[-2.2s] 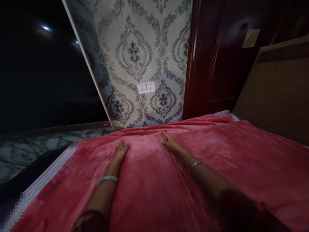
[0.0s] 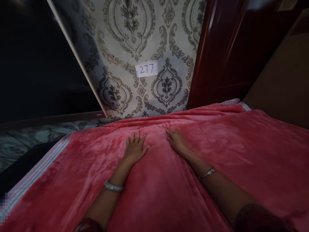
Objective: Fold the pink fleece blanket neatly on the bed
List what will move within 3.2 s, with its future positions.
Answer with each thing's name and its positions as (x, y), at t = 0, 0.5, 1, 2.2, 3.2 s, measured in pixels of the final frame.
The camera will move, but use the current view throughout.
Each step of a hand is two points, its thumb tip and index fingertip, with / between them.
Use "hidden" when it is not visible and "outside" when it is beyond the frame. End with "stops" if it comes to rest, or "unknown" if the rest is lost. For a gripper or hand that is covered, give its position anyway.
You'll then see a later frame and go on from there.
pink fleece blanket: (196, 155) (198, 155) (196, 150) (207, 166) (218, 178)
right hand: (167, 138)/(164, 132) (167, 139)/(166, 131) (155, 134)/(156, 123) (158, 156)/(158, 143) (193, 214)/(179, 189)

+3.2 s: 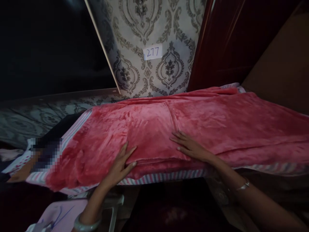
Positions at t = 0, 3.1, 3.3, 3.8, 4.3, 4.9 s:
pink fleece blanket: (193, 128) (166, 127) stops

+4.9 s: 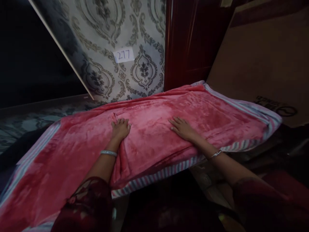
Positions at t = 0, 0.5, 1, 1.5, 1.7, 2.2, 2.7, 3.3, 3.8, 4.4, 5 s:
pink fleece blanket: (150, 130) (150, 130) (150, 130) (150, 130) (150, 130) (155, 126) stops
left hand: (130, 124)/(128, 120) (134, 125)/(133, 119) (141, 129)/(140, 121) (140, 129)/(139, 121) (139, 129)/(139, 122) (138, 130)/(138, 122) (136, 132)/(138, 122) (132, 115)/(130, 113) (130, 111)/(129, 113) (128, 111)/(128, 113) (128, 112)/(127, 114)
right hand: (169, 127)/(167, 120) (171, 127)/(169, 121) (167, 117)/(165, 111) (180, 108)/(179, 104) (186, 105)/(185, 102) (201, 97)/(202, 101) (196, 96)/(196, 98) (188, 92)/(191, 95) (189, 91)/(190, 94) (187, 94)/(189, 94) (200, 98)/(202, 102)

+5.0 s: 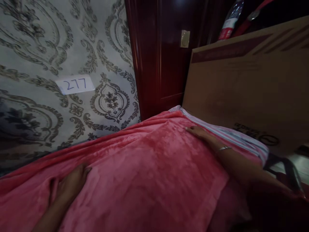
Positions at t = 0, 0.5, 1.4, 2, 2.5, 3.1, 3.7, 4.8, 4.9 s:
pink fleece blanket: (138, 179) (135, 180) (135, 187) (137, 186) (137, 185) (136, 184) (137, 184) (153, 172) (154, 172)
left hand: (87, 167)/(88, 169) (88, 166)/(87, 168) (161, 223)/(162, 195) outside/(177, 217) outside/(176, 217) outside/(180, 221) outside/(180, 222) (165, 128)/(162, 130) (166, 126)/(162, 128)
right hand: (184, 129)/(187, 132) (198, 136)/(200, 139) (222, 151)/(219, 149) (222, 144)/(220, 146) (224, 146)/(222, 148) (218, 146)/(218, 148) (223, 146)/(221, 148) (211, 156)/(211, 157) (211, 155)/(211, 158)

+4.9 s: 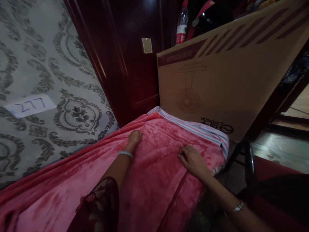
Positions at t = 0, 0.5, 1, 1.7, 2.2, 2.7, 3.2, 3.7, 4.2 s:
pink fleece blanket: (128, 182) (136, 172) (137, 172) (131, 182) (121, 196) (116, 205) (114, 214) (113, 214) (115, 206)
left hand: (142, 132)/(140, 135) (141, 126)/(141, 128) (146, 125)/(145, 127) (133, 136)/(132, 137) (118, 147)/(117, 150) (96, 163)/(96, 167) (77, 177)/(76, 183) (67, 183)/(69, 187) (91, 197)/(91, 180)

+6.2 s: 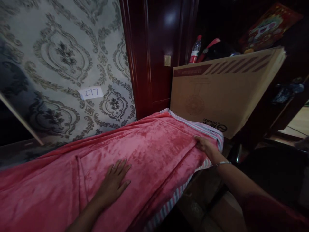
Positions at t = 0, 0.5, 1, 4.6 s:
pink fleece blanket: (128, 164) (127, 163) (131, 164) (141, 162)
left hand: (127, 180)/(130, 166) (126, 181)/(130, 165) (133, 145)/(137, 145) (127, 113)/(126, 113)
right hand: (191, 134)/(195, 137) (189, 133)/(191, 139) (173, 127)/(173, 129) (174, 150)/(167, 146)

